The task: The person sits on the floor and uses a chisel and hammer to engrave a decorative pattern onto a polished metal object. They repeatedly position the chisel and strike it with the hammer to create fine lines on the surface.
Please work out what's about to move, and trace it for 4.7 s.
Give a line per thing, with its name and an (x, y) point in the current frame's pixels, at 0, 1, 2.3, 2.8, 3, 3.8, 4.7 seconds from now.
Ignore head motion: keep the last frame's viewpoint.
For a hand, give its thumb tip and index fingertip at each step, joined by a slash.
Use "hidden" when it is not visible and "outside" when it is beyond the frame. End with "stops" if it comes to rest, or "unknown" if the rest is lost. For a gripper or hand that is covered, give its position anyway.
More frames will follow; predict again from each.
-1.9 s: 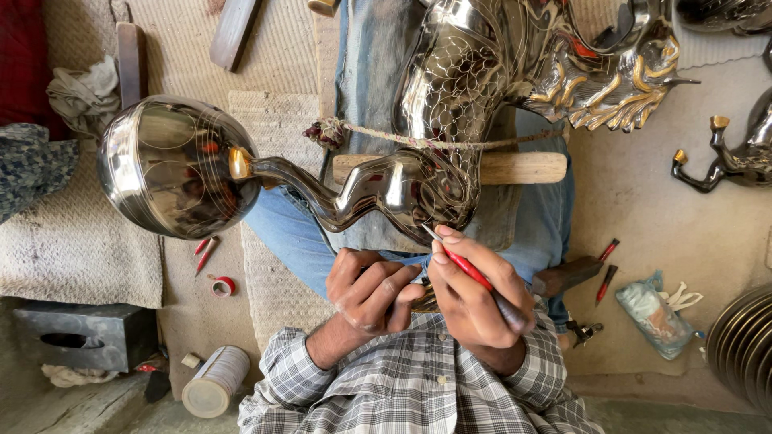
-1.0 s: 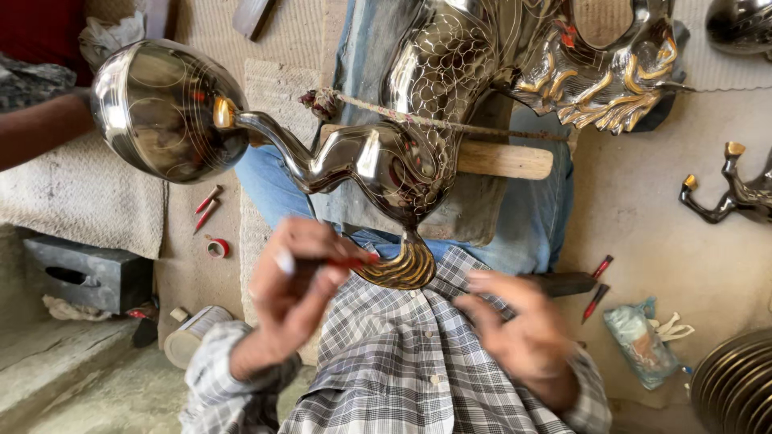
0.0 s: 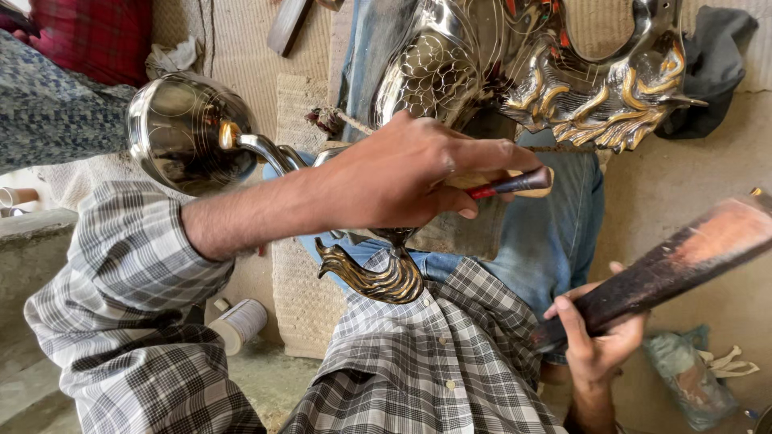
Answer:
red-banded metal chisel: (489, 189) (482, 177) (477, 236) (474, 265) (462, 270) (476, 217) (408, 178)
dark wooden mallet stick: (657, 275) (673, 190) (624, 282) (595, 313) (615, 354) (691, 318) (758, 96)
left hand: (477, 211)/(539, 160) (465, 201)/(509, 136) (461, 251)/(534, 227) (450, 270)/(512, 272) (448, 275)/(514, 289) (438, 216)/(508, 197) (407, 198)/(403, 143)
right hand: (565, 297)/(619, 264) (602, 242)/(687, 176) (571, 283)/(606, 291) (567, 292)/(581, 299) (570, 305)/(587, 310) (625, 282)/(710, 284) (719, 191)/(740, 201)

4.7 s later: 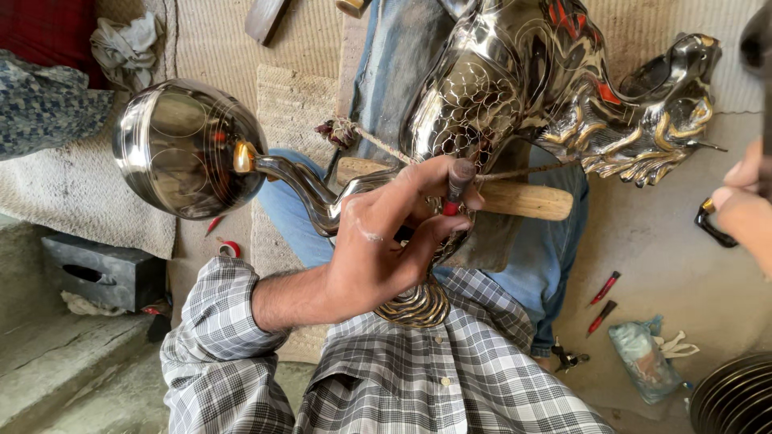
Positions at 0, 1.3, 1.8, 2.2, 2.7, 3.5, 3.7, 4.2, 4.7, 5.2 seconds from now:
red-banded metal chisel: (454, 200) (508, 228) (494, 216) (489, 212) (452, 221) (506, 250) (510, 257) (520, 296) (482, 231) (424, 230)
dark wooden mallet stick: (764, 115) (661, 208) (701, 199) (629, 175) (596, 180) (665, 215) (715, 319) (661, 341) (674, 299) (709, 166)
left hand: (447, 219)/(454, 166) (485, 246)/(534, 205) (482, 240)/(527, 179) (474, 225)/(510, 178) (449, 232)/(459, 180) (490, 265)/(539, 233) (474, 253)/(552, 239) (505, 302)/(578, 313) (492, 247)/(520, 215) (440, 233)/(417, 203)
right hand: (716, 200)/(735, 211) (652, 267)/(673, 212) (650, 252)/(686, 231) (648, 235)/(669, 174) (681, 218)/(669, 163) (664, 266)/(728, 228) (656, 290)/(678, 299) (586, 307)/(669, 303) (596, 296)/(691, 294) (666, 233)/(686, 171)

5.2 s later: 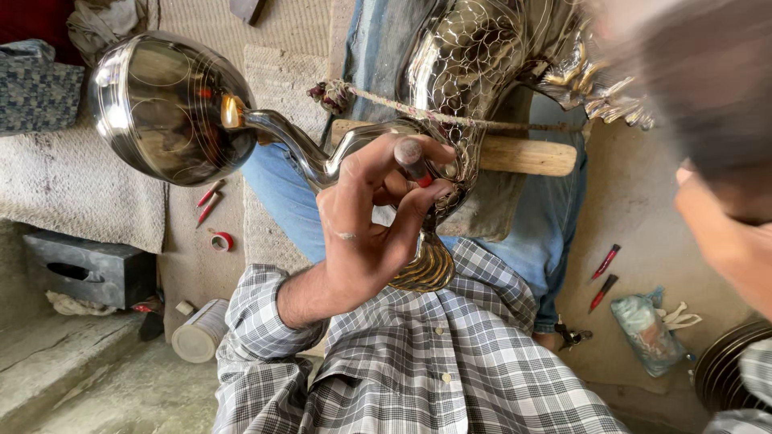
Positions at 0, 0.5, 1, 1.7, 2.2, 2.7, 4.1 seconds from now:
red-banded metal chisel: (420, 174) (444, 171) (477, 190) (514, 196) (516, 196) (525, 238) (545, 225)
dark wooden mallet stick: (706, 102) (610, 78) (759, 69) (664, 189) (713, 272) (688, 279) (630, 304)
left hand: (437, 181)/(411, 139) (450, 179)/(444, 132) (472, 204)/(497, 163) (497, 218)/(554, 168) (496, 217)/(554, 174) (501, 243)/(577, 233) (533, 231)/(592, 220)
right hand: (666, 180)/(683, 108) (660, 201)/(695, 164) (719, 215)/(742, 208) (654, 246)/(692, 209) (652, 259)/(676, 259) (587, 262)/(621, 253) (544, 254)/(584, 254)

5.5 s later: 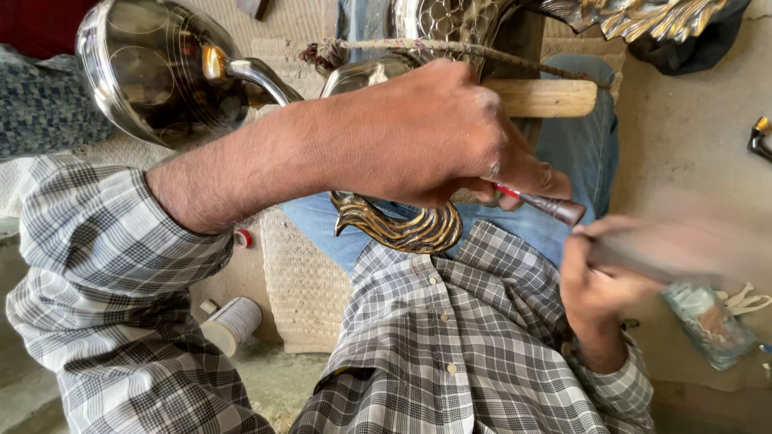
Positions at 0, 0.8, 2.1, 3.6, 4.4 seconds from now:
red-banded metal chisel: (523, 197) (449, 146) (517, 196) (442, 116) (484, 146)
dark wooden mallet stick: (675, 253) (733, 166) (687, 256) outside (676, 178)
left hand: (504, 215)/(565, 193) (452, 152)/(459, 120) (494, 196)/(553, 180) (445, 149)/(462, 50) (460, 170)/(544, 102)
right hand: (577, 228)/(685, 241) (668, 216)/(717, 205) (582, 235)/(666, 216) (729, 192)/(758, 184) (679, 232)/(751, 189)

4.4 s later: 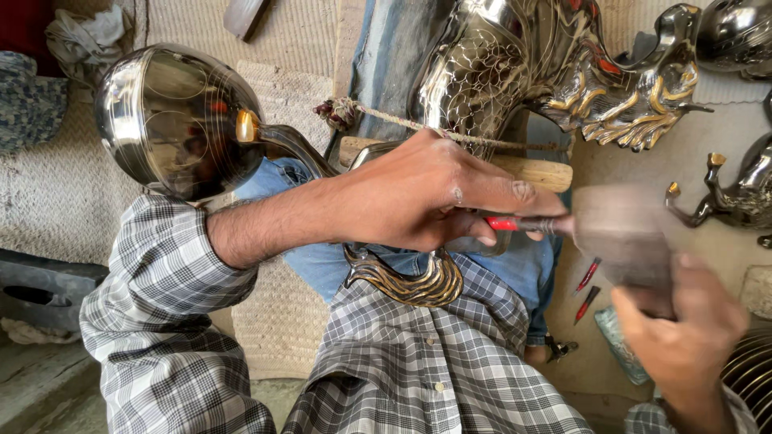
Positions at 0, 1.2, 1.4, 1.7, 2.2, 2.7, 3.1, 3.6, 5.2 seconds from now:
red-banded metal chisel: (511, 223) (497, 283) (517, 222) (506, 207) (496, 211) (466, 184) (419, 185) (402, 188) (493, 228)
dark wooden mallet stick: (627, 247) (653, 369) (690, 331) (706, 268) (722, 249) (633, 154) (586, 148) (632, 70) (733, 231)
left hand: (485, 236)/(565, 204) (477, 288)/(548, 313) (493, 221)/(567, 218) (449, 206)/(555, 183) (457, 214)/(530, 181) (456, 197)/(479, 144) (429, 194)/(410, 148) (423, 201)/(395, 171) (448, 222)/(515, 211)
right hand: (627, 287)/(679, 264) (579, 301)/(601, 296) (588, 276)/(640, 273) (630, 258)/(667, 271) (658, 261)/(676, 260) (676, 209)/(680, 152) (671, 182)/(656, 147) (676, 178)/(671, 151) (731, 280)/(744, 289)

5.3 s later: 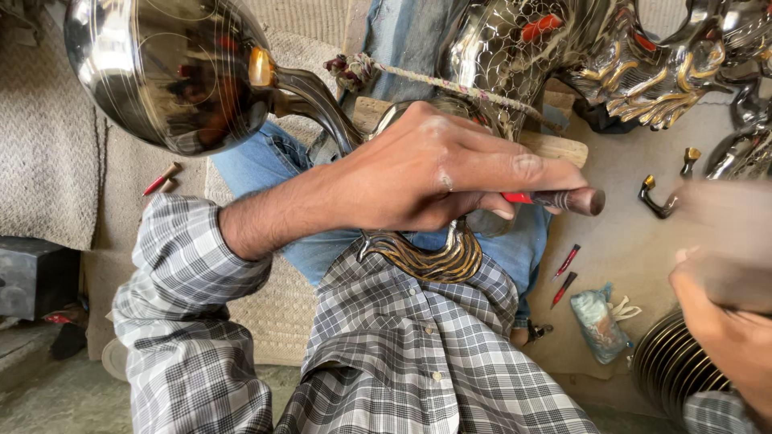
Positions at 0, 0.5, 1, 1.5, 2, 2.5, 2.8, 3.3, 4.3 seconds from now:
red-banded metal chisel: (531, 198) (532, 229) (525, 259) (548, 193) (548, 210) (542, 194) (534, 182) (497, 160) (514, 166)
dark wooden mallet stick: (730, 247) (702, 298) (699, 359) (715, 232) (737, 241) (754, 239) (740, 173) (754, 199) outside
left hand: (462, 181)/(577, 178) (490, 228)/(586, 223) (495, 252)/(581, 277) (519, 212)/(611, 170) (520, 210)/(612, 187) (471, 190)/(588, 168) (465, 187)/(557, 145) (489, 177)/(506, 124) (485, 178)/(544, 141)
right hand: (703, 270)/(715, 276) (653, 272)/(678, 283) (636, 279)/(666, 276) (665, 241)/(700, 246) (675, 238)/(706, 236) (681, 245)/(703, 246) (722, 224)/(728, 227) (728, 216)/(724, 208) (707, 249)/(721, 237)

